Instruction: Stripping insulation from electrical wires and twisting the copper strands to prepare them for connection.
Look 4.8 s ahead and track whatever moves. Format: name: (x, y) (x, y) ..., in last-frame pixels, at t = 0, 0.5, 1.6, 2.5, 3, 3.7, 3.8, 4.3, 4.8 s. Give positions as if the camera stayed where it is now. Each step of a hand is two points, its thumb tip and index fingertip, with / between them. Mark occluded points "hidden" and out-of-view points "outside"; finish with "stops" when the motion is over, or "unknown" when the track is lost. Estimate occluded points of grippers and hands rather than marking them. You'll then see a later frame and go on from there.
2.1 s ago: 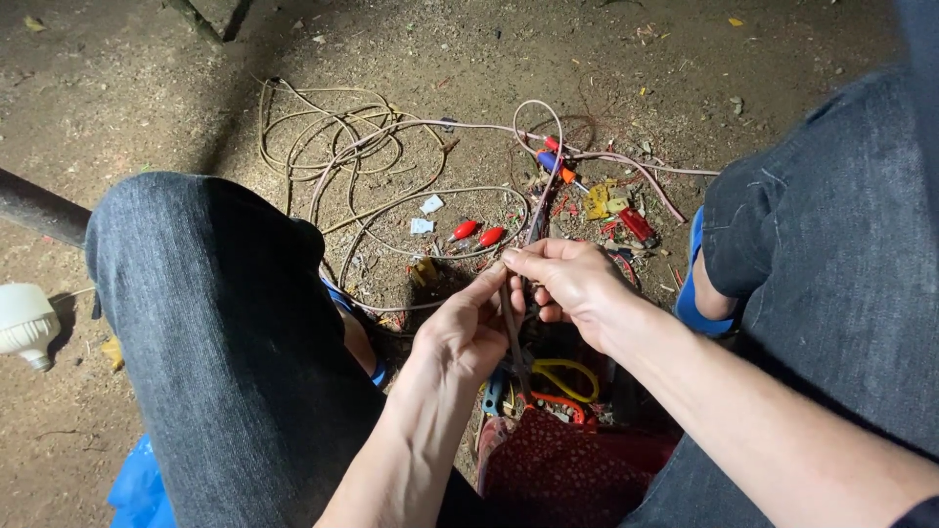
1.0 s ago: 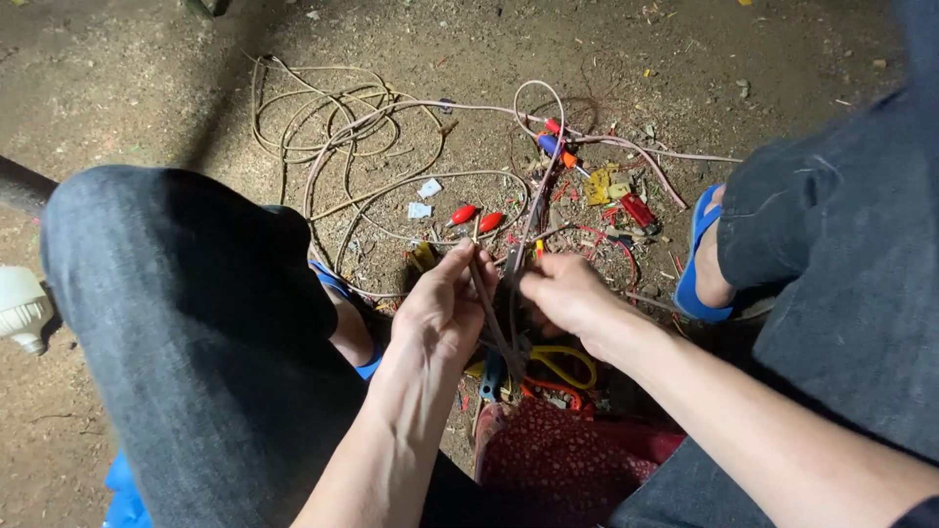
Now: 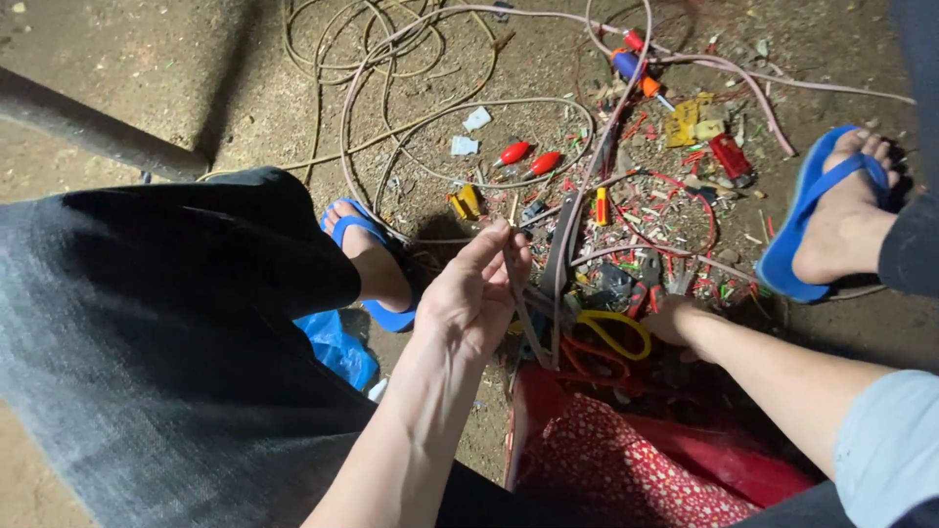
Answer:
pink-grey electrical cable: (521, 298) (526, 281) (477, 291) (474, 291) (473, 295) (469, 306) stops
clear tester screwdriver: hidden hidden (564, 173) (526, 213) (520, 221) (515, 241) (518, 242) (520, 242) (529, 238)
left hand: (507, 226)/(502, 232) (515, 216)/(513, 221) (452, 221)/(447, 226) (444, 230)/(447, 228) (441, 237)/(445, 237) (441, 246)/(440, 246) (442, 247)/(442, 248) (448, 254)/(446, 250) (453, 258)/(452, 256)
right hand: (638, 328)/(655, 319) (649, 324)/(663, 322) (602, 177)/(583, 171) (557, 211)/(543, 213) (550, 226)/(527, 216) (546, 227)/(534, 246) (545, 223)/(537, 253) (547, 230)/(543, 238) (555, 228)/(555, 236)

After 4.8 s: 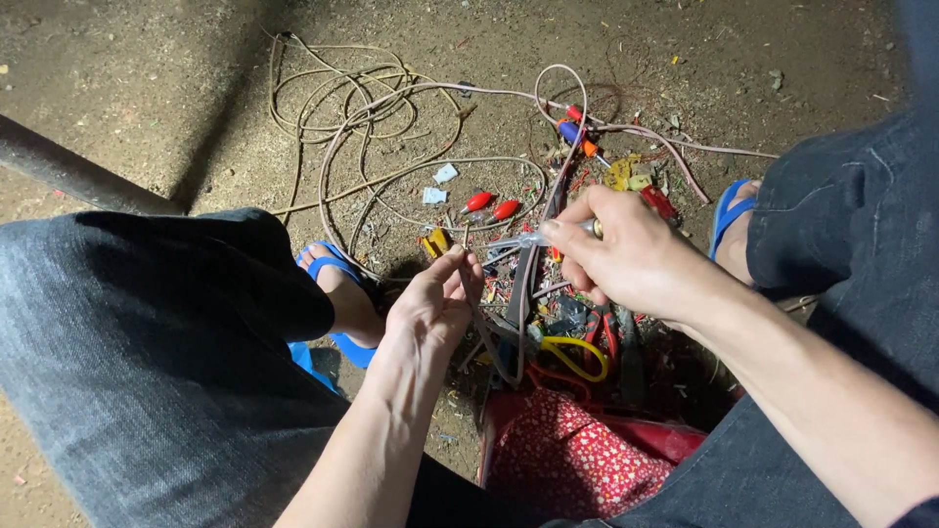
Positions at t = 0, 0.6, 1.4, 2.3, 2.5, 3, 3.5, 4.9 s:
pink-grey electrical cable: (475, 308) (475, 308) (475, 308) (496, 286) (506, 288) (521, 291) (524, 297) (518, 307)
clear tester screwdriver: (537, 238) (539, 237) (539, 239) (579, 216) (591, 211) (588, 214) (589, 214) (581, 230)
left hand: (459, 255)/(457, 252) (459, 256)/(457, 252) (457, 257)/(455, 256) (481, 230)/(482, 227) (494, 226)/(497, 227) (516, 234)/(522, 236) (526, 246)/(526, 234) (533, 250)/(528, 250)
right hand: (564, 229)/(563, 236) (563, 230)/(567, 236) (559, 223)/(562, 241) (584, 199)/(602, 185) (559, 209)/(549, 199) (540, 212)/(540, 219) (542, 209)/(546, 222) (537, 222)/(553, 235)

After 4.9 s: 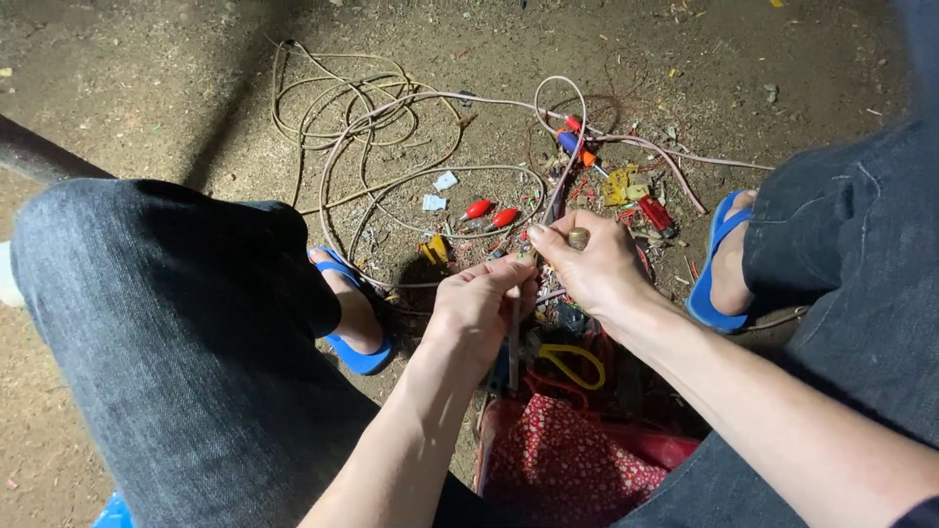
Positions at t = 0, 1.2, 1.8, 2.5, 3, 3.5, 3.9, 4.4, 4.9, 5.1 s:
clear tester screwdriver: (577, 239) (574, 238) (573, 238) (592, 239) (566, 205) (555, 212) (551, 214) (534, 218) (526, 227) (521, 229)
left hand: (530, 259)/(524, 259) (518, 250)/(527, 259) (514, 246)/(526, 257) (496, 247)/(509, 255) (486, 255)/(496, 258) (486, 256)/(495, 260) (487, 256)/(495, 257) (483, 256)/(490, 260) stops
right hand: (533, 231)/(549, 244) (526, 230)/(536, 246) (523, 227)/(529, 244) (617, 152)/(592, 174) (589, 144)/(579, 171) (557, 166)/(565, 187) (549, 174)/(559, 190) (531, 200)/(533, 205) (523, 210)/(524, 210) (520, 212)/(518, 212)

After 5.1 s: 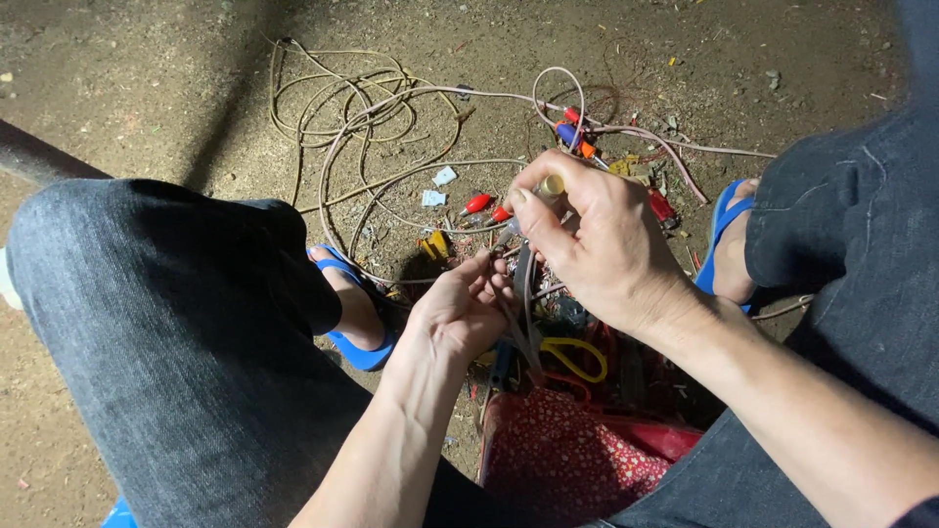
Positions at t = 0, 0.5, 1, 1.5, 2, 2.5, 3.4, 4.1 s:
right hand: (517, 203)/(515, 203) (508, 203)/(511, 196) (519, 190)/(527, 193) (531, 197)/(534, 175) (532, 201)/(529, 200) (523, 202)/(522, 208) (561, 207)/(538, 199) (563, 210)/(532, 203)

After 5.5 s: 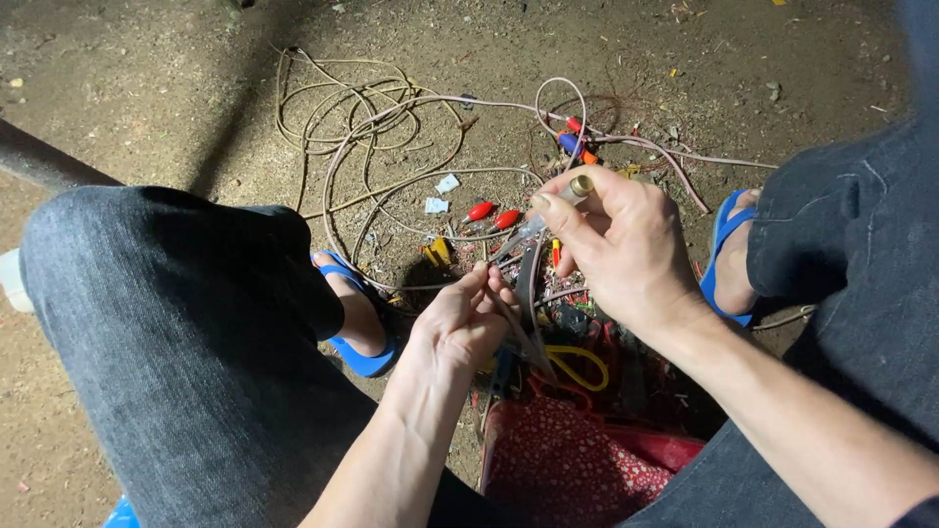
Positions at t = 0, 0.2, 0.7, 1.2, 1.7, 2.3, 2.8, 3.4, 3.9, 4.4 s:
right hand: (538, 208)/(539, 204) (563, 190)/(555, 186) (562, 215)/(538, 215) (562, 214)/(536, 216) (563, 213)/(537, 215) (565, 216)/(543, 212) (552, 214)/(537, 214) (550, 212)/(540, 218) (555, 212)/(544, 216) (569, 206)/(555, 209)

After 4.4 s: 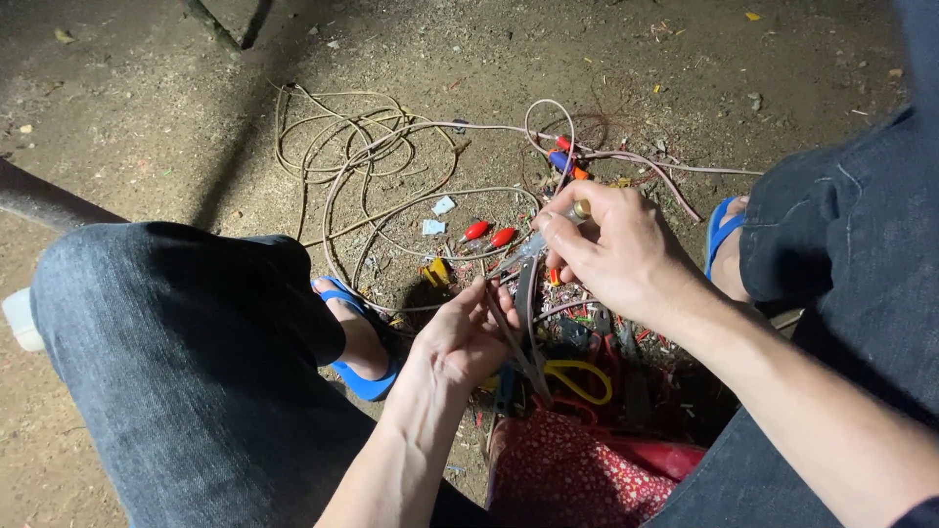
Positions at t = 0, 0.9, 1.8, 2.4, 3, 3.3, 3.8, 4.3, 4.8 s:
pink-grey electrical cable: (508, 336) (506, 337) (499, 346) (492, 348) stops
clear tester screwdriver: (534, 245) (530, 253) (523, 272) (528, 268) (527, 282) (523, 286) (526, 285) (531, 272) (537, 269)
left hand: (478, 276)/(491, 283) (479, 280)/(490, 289) (470, 298)/(482, 292) (466, 294)/(474, 298) (465, 298)/(479, 295) (468, 300)/(480, 297) (465, 300)/(472, 303) (467, 288)/(479, 286) (471, 286)/(481, 291)
right hand: (553, 223)/(540, 225) (543, 233)/(538, 236) (530, 250)/(532, 262) (544, 251)/(542, 259) (540, 274)/(534, 273) (537, 277)/(531, 279) (537, 272)/(543, 287) (548, 260)/(542, 264) (553, 255)/(549, 261)

